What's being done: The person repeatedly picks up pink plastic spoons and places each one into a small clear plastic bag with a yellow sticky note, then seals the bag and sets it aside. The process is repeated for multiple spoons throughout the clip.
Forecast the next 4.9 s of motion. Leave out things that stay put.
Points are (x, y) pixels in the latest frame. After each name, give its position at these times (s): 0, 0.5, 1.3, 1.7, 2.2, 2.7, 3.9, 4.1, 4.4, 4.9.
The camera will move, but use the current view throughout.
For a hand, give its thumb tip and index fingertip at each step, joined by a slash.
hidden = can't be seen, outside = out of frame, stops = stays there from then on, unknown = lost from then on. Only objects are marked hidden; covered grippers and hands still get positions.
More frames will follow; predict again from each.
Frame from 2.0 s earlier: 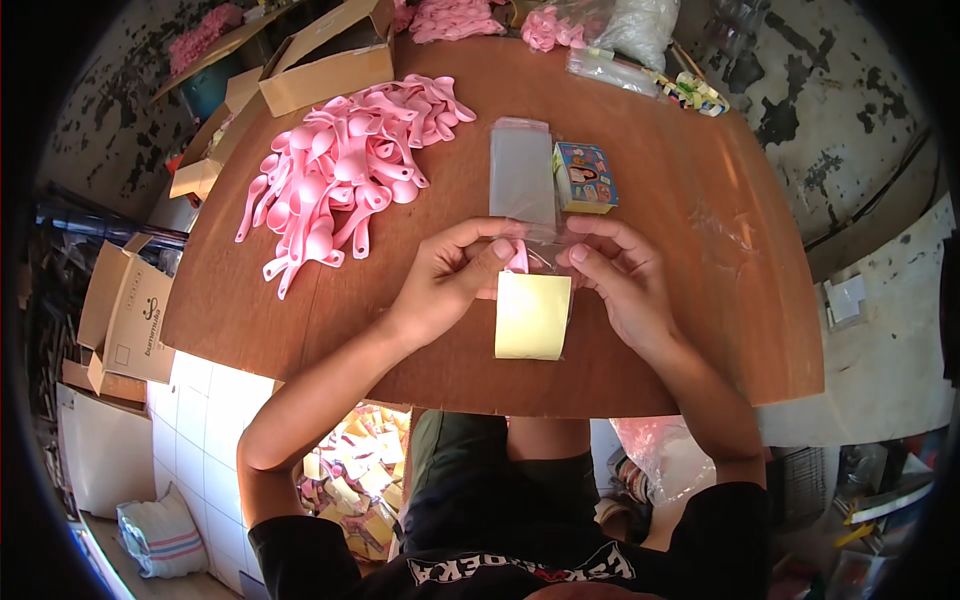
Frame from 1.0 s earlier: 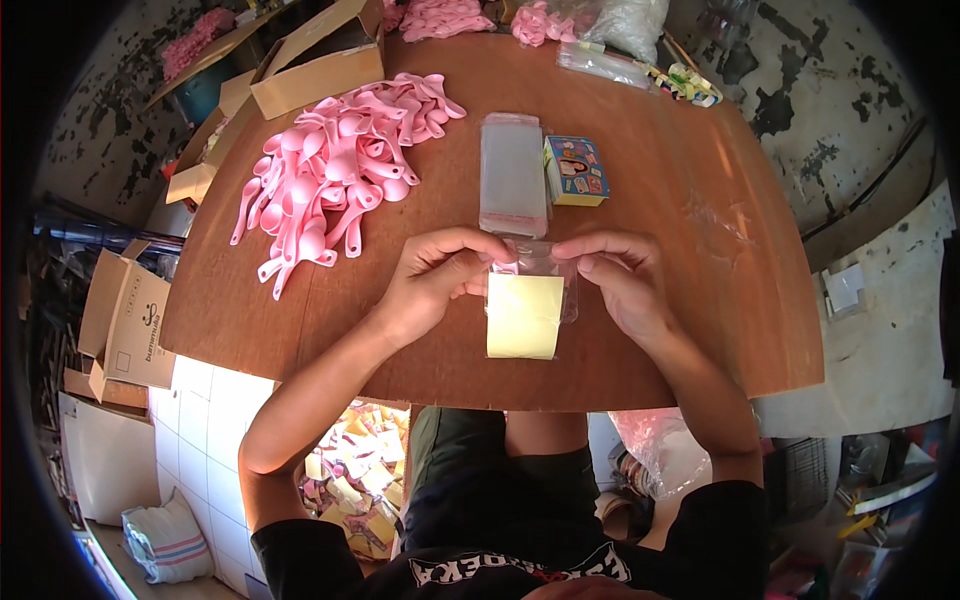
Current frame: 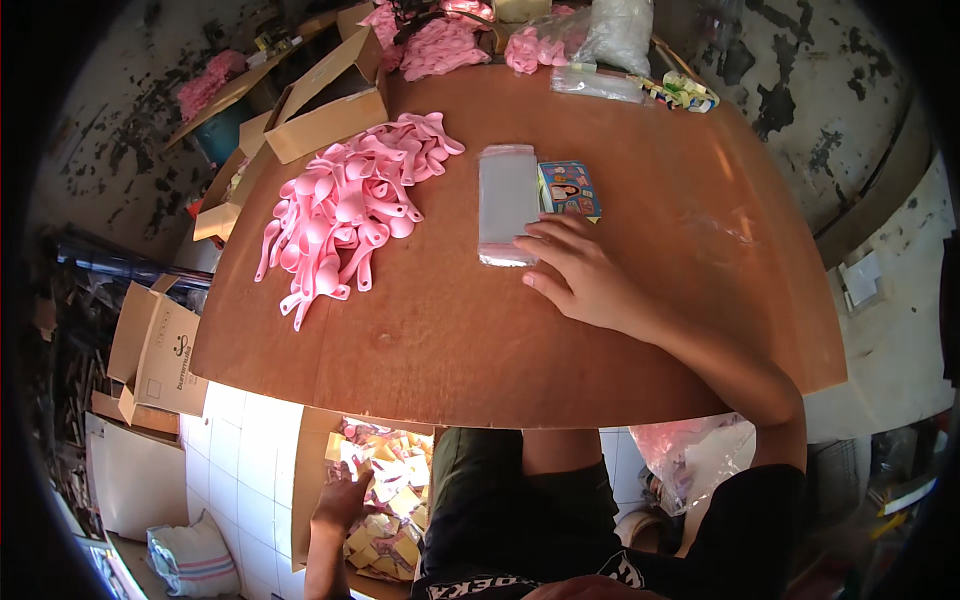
small clear plastic bag: (509, 202) (509, 202) (496, 207) (491, 213) (478, 228) (481, 250) (485, 263) (477, 273) (490, 247) (514, 287)
yellow card with printed front: (570, 189) (570, 189) (570, 189) (565, 188) (586, 170) (519, 212) (481, 275) (470, 294) (480, 302) (498, 322)
left hand: (383, 509)/(377, 479) (483, 304)/(495, 273) (480, 264)/(494, 229) (467, 226)/(470, 207) (461, 220)/(469, 215) (483, 242)/(493, 239) (478, 235)/(490, 202) (478, 239)/(489, 203) (497, 258)/(485, 206) (518, 292)/(522, 251)
right hand: (528, 278)/(521, 245) (521, 279)/(517, 237) (529, 294)/(507, 256) (584, 221)/(577, 194) (611, 174)/(613, 161) (541, 184)/(545, 175) (489, 244)/(487, 224) (485, 260)/(485, 246) (498, 240)/(488, 235) (465, 165)/(455, 153)

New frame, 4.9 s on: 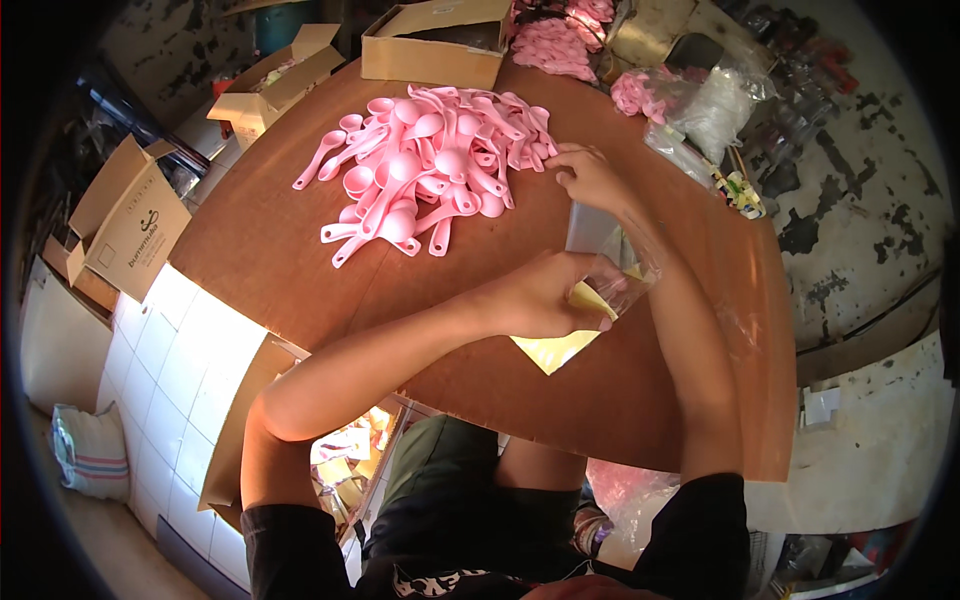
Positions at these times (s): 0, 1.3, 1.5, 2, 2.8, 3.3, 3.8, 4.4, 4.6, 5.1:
small clear plastic bag: (588, 312) (584, 288) (597, 298) (597, 291) (604, 292) (670, 261) (620, 323) (608, 354) (612, 366) (606, 305)
yellow card with printed front: (561, 339) (566, 314) (577, 325) (583, 316) (583, 320) (661, 284) (601, 361) (594, 380) (597, 388) (599, 336)
pink plastic spoon: hidden (656, 351) (715, 234) (691, 233) (635, 263) (677, 260) (602, 307) (600, 335) (604, 350) (589, 281)
left hand: (606, 322)/(620, 287) (608, 293)/(614, 250) (614, 316)/(623, 270) (614, 293)/(614, 289) (621, 301)/(624, 276) (604, 268)/(609, 227) (621, 267)/(635, 251) (622, 311)/(642, 294) (616, 321)/(640, 303) (598, 242)/(615, 224)
right hand: (563, 173)/(556, 157) (666, 350)/(664, 282) (724, 226)/(742, 183) (705, 224)/(729, 181) (673, 230)/(676, 209) (724, 226)/(721, 205) (670, 257)/(676, 238) (660, 294)/(666, 291) (659, 302)/(672, 298) (822, 317)/(812, 315)

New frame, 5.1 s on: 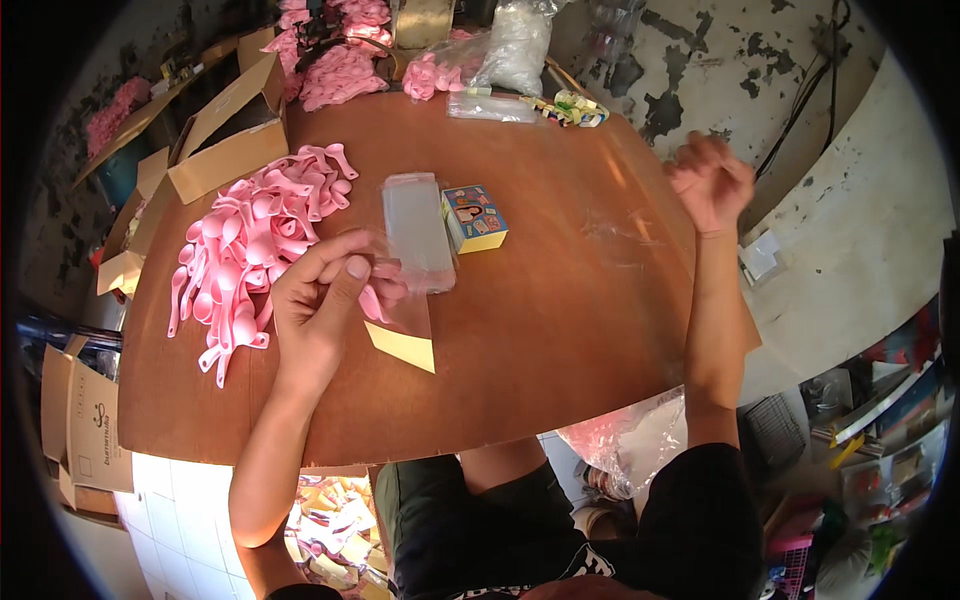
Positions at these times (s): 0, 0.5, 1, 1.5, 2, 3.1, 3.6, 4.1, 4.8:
small clear plastic bag: (399, 315) (397, 307) (383, 266) (445, 302) (463, 339) (458, 345) (452, 346) (442, 338) hidden
yellow card with printed front: (402, 348) (399, 332) (387, 296) (448, 341) (467, 362) (459, 364) (452, 361) (442, 356) hidden
pink plastic spoon: (370, 304) (382, 300) (381, 249) (427, 287) (442, 316) (432, 319) (429, 315) (416, 302) hidden
left hand: (356, 267)/(370, 239) (374, 269)/(385, 250) (358, 261)/(350, 203) (440, 314)/(440, 289) (432, 300)/(446, 292) (412, 310)/(426, 296) (420, 307)/(428, 293) (421, 321)/(419, 278) (368, 539)/(354, 503)
right hand: (673, 181)/(660, 186) (543, 262)/(538, 214) (415, 209)/(414, 201) (470, 267)/(456, 243) (489, 294)/(480, 282) (494, 300)/(481, 297) (474, 323)/(472, 295) (469, 331)/(469, 282) (454, 331)/(443, 290)

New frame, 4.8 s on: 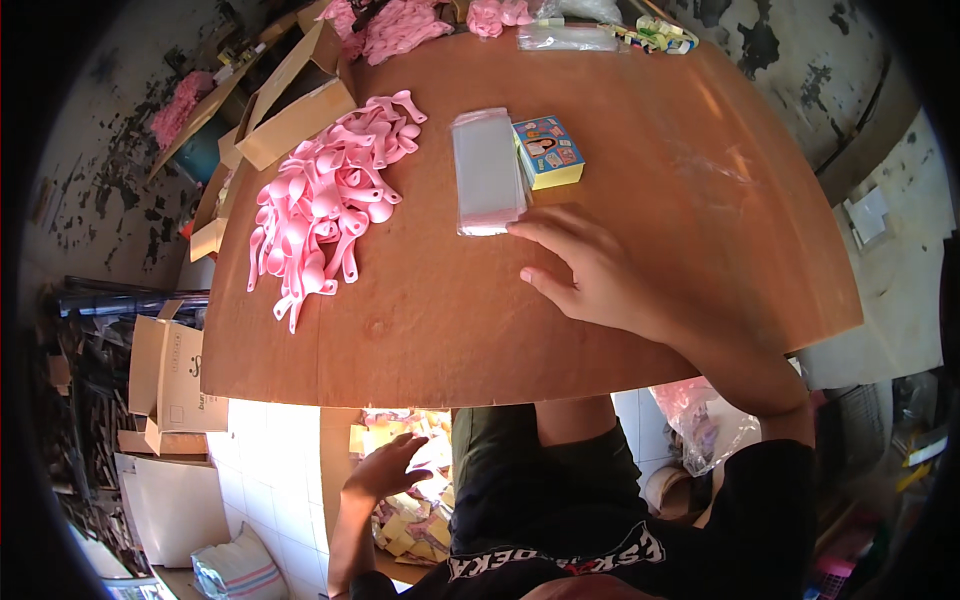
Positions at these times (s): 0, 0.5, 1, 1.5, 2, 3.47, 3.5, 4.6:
small clear plastic bag: (487, 169) (485, 170) (480, 181) (483, 181) (479, 188) (484, 189) (483, 189) (492, 196)
yellow card with printed front: (547, 145) (547, 145) (547, 145) (547, 145) (547, 145) (547, 145) (547, 145) (569, 142)
left hand: (433, 477)/(427, 440) (470, 227)/(477, 211) (447, 201)/(446, 180) (458, 217)/(469, 191) (469, 218)/(475, 202) (482, 236)/(478, 191) (484, 237)/(480, 191) (481, 209)/(483, 196)
right hand: (526, 274)/(512, 229) (498, 265)/(494, 215) (506, 268)/(502, 208) (513, 260)/(498, 205) (519, 243)/(500, 212) (530, 217)/(534, 205) (527, 219)/(530, 209) (605, 142)/(601, 136)

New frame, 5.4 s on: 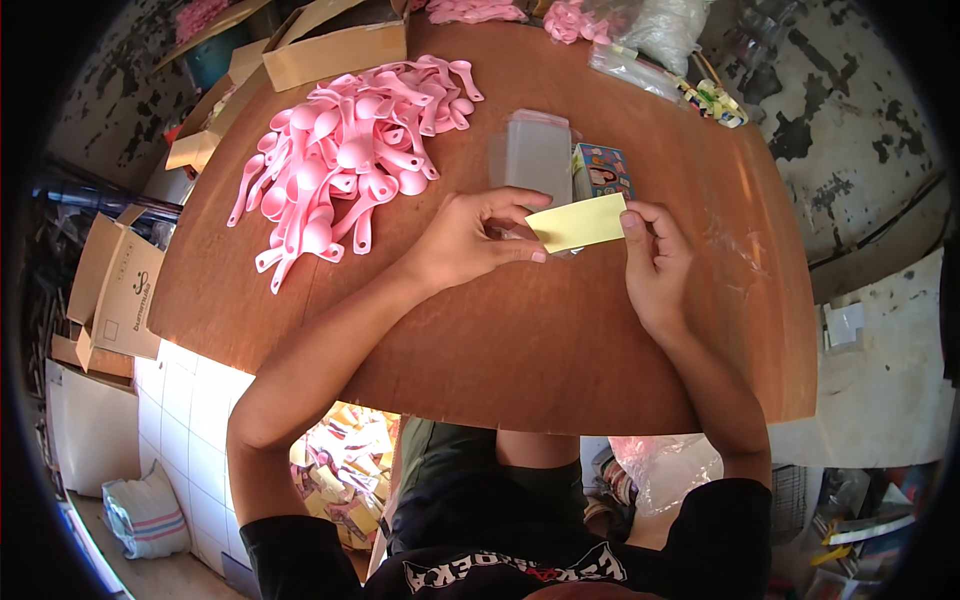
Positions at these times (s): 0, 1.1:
small clear plastic bag: (522, 202) (529, 236)
yellow card with printed front: (578, 223) (554, 250)
right hand: (626, 216)/(623, 210) (594, 261)/(598, 255)

